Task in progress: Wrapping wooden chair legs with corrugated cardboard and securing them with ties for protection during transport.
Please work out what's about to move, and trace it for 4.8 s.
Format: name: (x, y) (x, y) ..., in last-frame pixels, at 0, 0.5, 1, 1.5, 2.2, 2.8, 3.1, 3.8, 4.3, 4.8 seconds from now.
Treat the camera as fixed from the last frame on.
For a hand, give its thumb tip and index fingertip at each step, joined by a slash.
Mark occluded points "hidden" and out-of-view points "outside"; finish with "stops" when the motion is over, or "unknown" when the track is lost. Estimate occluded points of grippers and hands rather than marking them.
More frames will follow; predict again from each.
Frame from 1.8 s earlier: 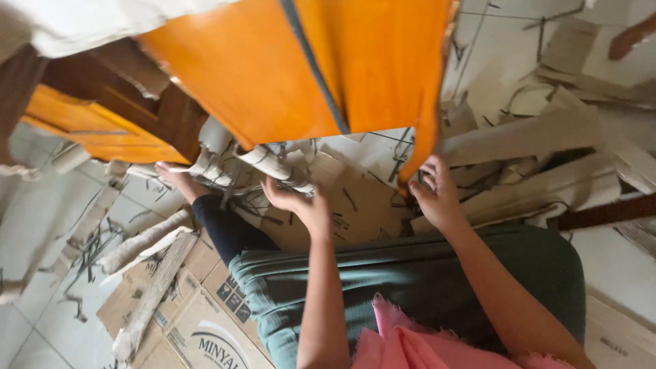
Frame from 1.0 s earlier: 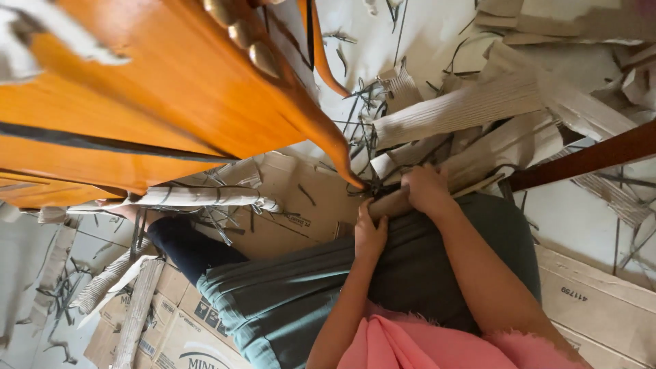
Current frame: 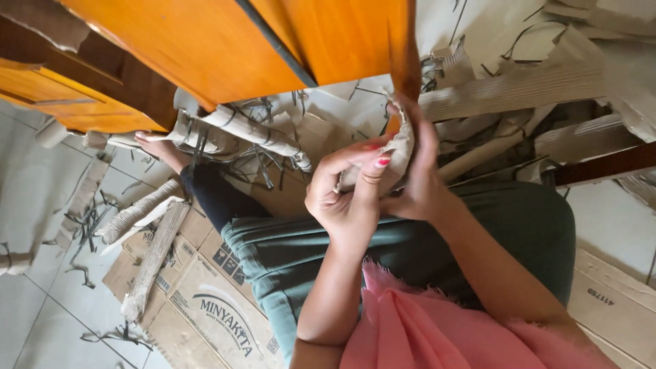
corrugated cardboard strip: (390, 159) (385, 129) (416, 96) (409, 97) (401, 92) (410, 92) (406, 93) (401, 104) (399, 112) (386, 130)
black plastic tie string: hidden hidden hidden hidden hidden hidden hidden (444, 59) (427, 61) (374, 85)
left hand: (388, 158)/(376, 155) (369, 146)/(347, 121) (422, 122)/(391, 85) (411, 126)/(404, 94) (417, 103)/(393, 78) (414, 102)/(403, 76) (416, 103)/(399, 72) (420, 104)/(393, 72) (390, 84)/(389, 77) (399, 72)/(388, 58)
right hand: (364, 156)/(410, 86) (412, 140)/(415, 122) (426, 94)/(433, 87) (412, 122)/(422, 89) (391, 123)/(396, 109) (420, 159)/(422, 142) (452, 148)/(451, 145) (455, 73)/(464, 76) (431, 75)/(425, 60) (385, 94)/(400, 69)

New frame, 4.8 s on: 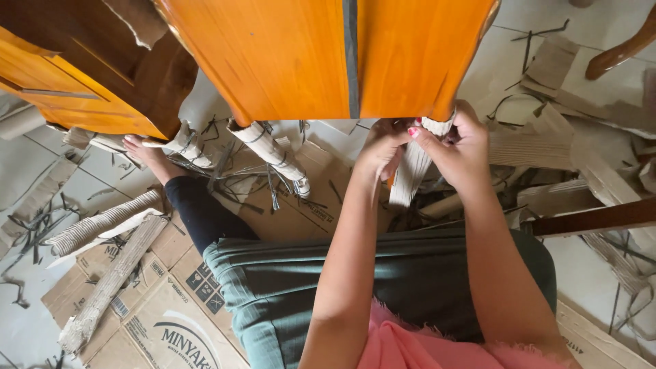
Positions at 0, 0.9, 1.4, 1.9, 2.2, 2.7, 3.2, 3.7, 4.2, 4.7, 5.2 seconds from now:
corrugated cardboard strip: (413, 164) (416, 159) (414, 159) (412, 161) (408, 165) (414, 141) (412, 171) (434, 152) (433, 172) (430, 184) (430, 184)
black plastic tie string: (402, 123) (397, 122) (398, 126) (396, 123) (392, 127) (425, 151) (446, 153) (479, 135) (472, 140) (461, 155) (452, 150)
left hand: (427, 115)/(413, 101) (423, 122)/(406, 116) (421, 120)/(411, 116) (419, 119)/(406, 126) (381, 123)/(387, 115) (420, 171)/(432, 161) (481, 184)/(494, 171) (435, 141)/(432, 130) (438, 142)/(450, 139) (435, 143)/(445, 149) (434, 159)/(442, 165)
right hand: (414, 132)/(430, 112) (420, 135)/(434, 103) (413, 123)/(447, 114) (408, 116)/(425, 105) (406, 118)/(419, 103) (419, 131)/(423, 116) (416, 126)/(428, 96) (444, 121)/(435, 94) (470, 125)/(455, 134) (463, 146)/(459, 144) (477, 139)/(462, 142)

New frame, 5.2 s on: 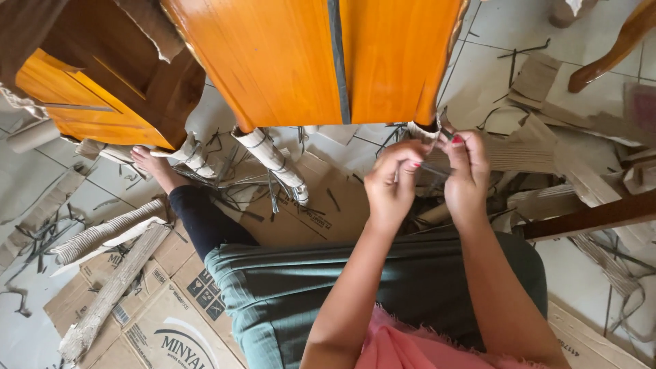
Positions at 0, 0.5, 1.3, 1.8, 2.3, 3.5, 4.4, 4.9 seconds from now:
corrugated cardboard strip: (423, 133) (423, 133) (393, 172) (394, 184) (408, 140) (428, 147) stops
black plastic tie string: (435, 149) (387, 129) (376, 125) (388, 153) (431, 151) (499, 153) (478, 177) (465, 158)
left hand: (417, 156)/(425, 161) (359, 139)/(363, 138) (340, 130)/(346, 130) (379, 162)/(383, 171) (441, 158)/(442, 160) (478, 146)/(482, 143) (463, 151)/(476, 156) (459, 145)/(465, 143)
right hand: (458, 139)/(445, 143) (414, 143)/(440, 143) (412, 121)/(428, 143) (414, 126)/(426, 121) (415, 136)/(419, 130) (484, 151)/(487, 151) (451, 147)/(454, 150) (450, 150)/(452, 159)

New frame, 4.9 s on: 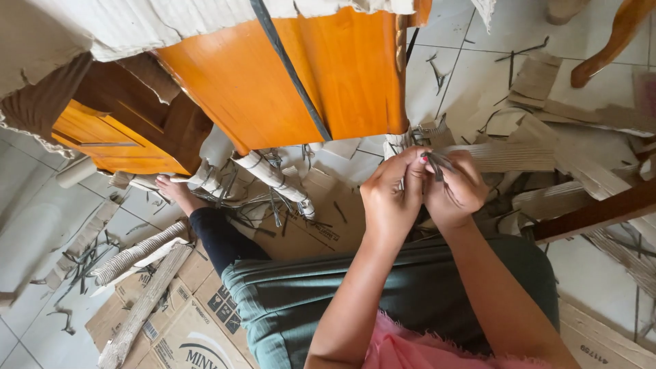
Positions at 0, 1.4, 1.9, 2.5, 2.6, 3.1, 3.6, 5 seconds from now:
black plastic tie string: (433, 164) (413, 167) (398, 156) (397, 153) (401, 149) (406, 142) (383, 154) (408, 153)
left hand: (420, 153)/(426, 151) (404, 169)/(410, 178) (349, 170)/(345, 165) (340, 188)/(341, 181) (386, 184)/(382, 170) (384, 151)/(395, 153) (350, 160)/(354, 166) (397, 148)/(401, 147)
right hand: (423, 158)/(426, 166) (419, 180)/(414, 176) (456, 137)/(445, 143) (439, 110)/(437, 110) (439, 112)/(436, 114) (455, 122)/(448, 120) (401, 146)/(412, 144) (401, 168)/(397, 171)

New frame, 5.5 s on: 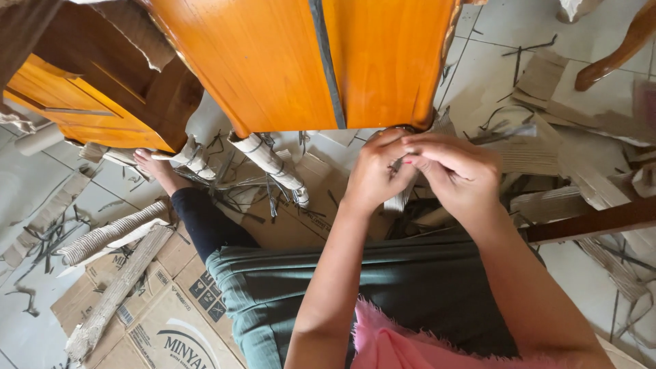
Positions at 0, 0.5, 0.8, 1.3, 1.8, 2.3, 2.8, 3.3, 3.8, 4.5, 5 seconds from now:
black plastic tie string: (402, 161) (423, 145) (418, 146) (422, 150) (427, 168) (423, 167) (423, 141) stops
black plastic tie string: hidden hidden hidden hidden hidden hidden hidden hidden (412, 221) (398, 224) (439, 198)
left hand: (418, 153)/(418, 156) (417, 144)/(420, 146) (411, 144)/(416, 144) (416, 161)/(420, 147) (405, 168)/(410, 141) (418, 147)/(417, 150) (393, 138)/(394, 145) (383, 194)/(378, 185) (384, 245)/(385, 241) (403, 223)/(407, 229) (355, 203)/(373, 212)
right hand: (405, 154)/(404, 149) (437, 150)/(438, 150) (425, 148)/(430, 144) (424, 153)/(424, 147) (434, 145)/(430, 148) (419, 159)/(421, 148) (461, 132)/(457, 133) (444, 186)/(438, 182) (401, 230)/(418, 220) (416, 232)/(414, 230) (498, 181)/(493, 180)

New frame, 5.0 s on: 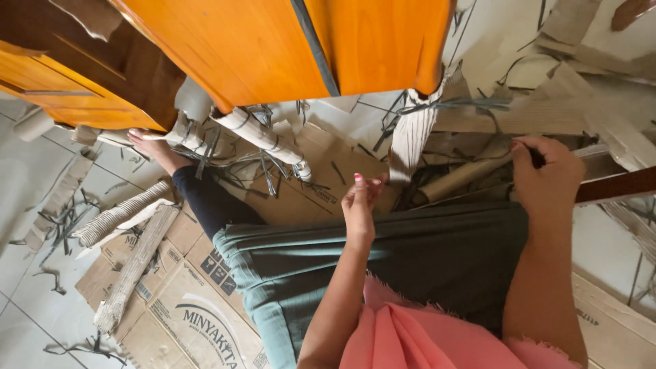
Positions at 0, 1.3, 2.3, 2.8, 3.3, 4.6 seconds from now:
black plastic tie string: (451, 167) (395, 145) (387, 119) (380, 111) (378, 118) (416, 142)
left hand: (358, 176)/(379, 185) (411, 153)/(395, 138) (409, 120)/(402, 118) (401, 120)/(389, 117) (398, 125)/(381, 120) (470, 170)/(465, 171)
right hand: (520, 145)/(514, 143) (427, 150)/(425, 146) (415, 129)/(431, 121) (406, 130)/(432, 129) (423, 131)/(441, 130) (423, 117)/(422, 135)

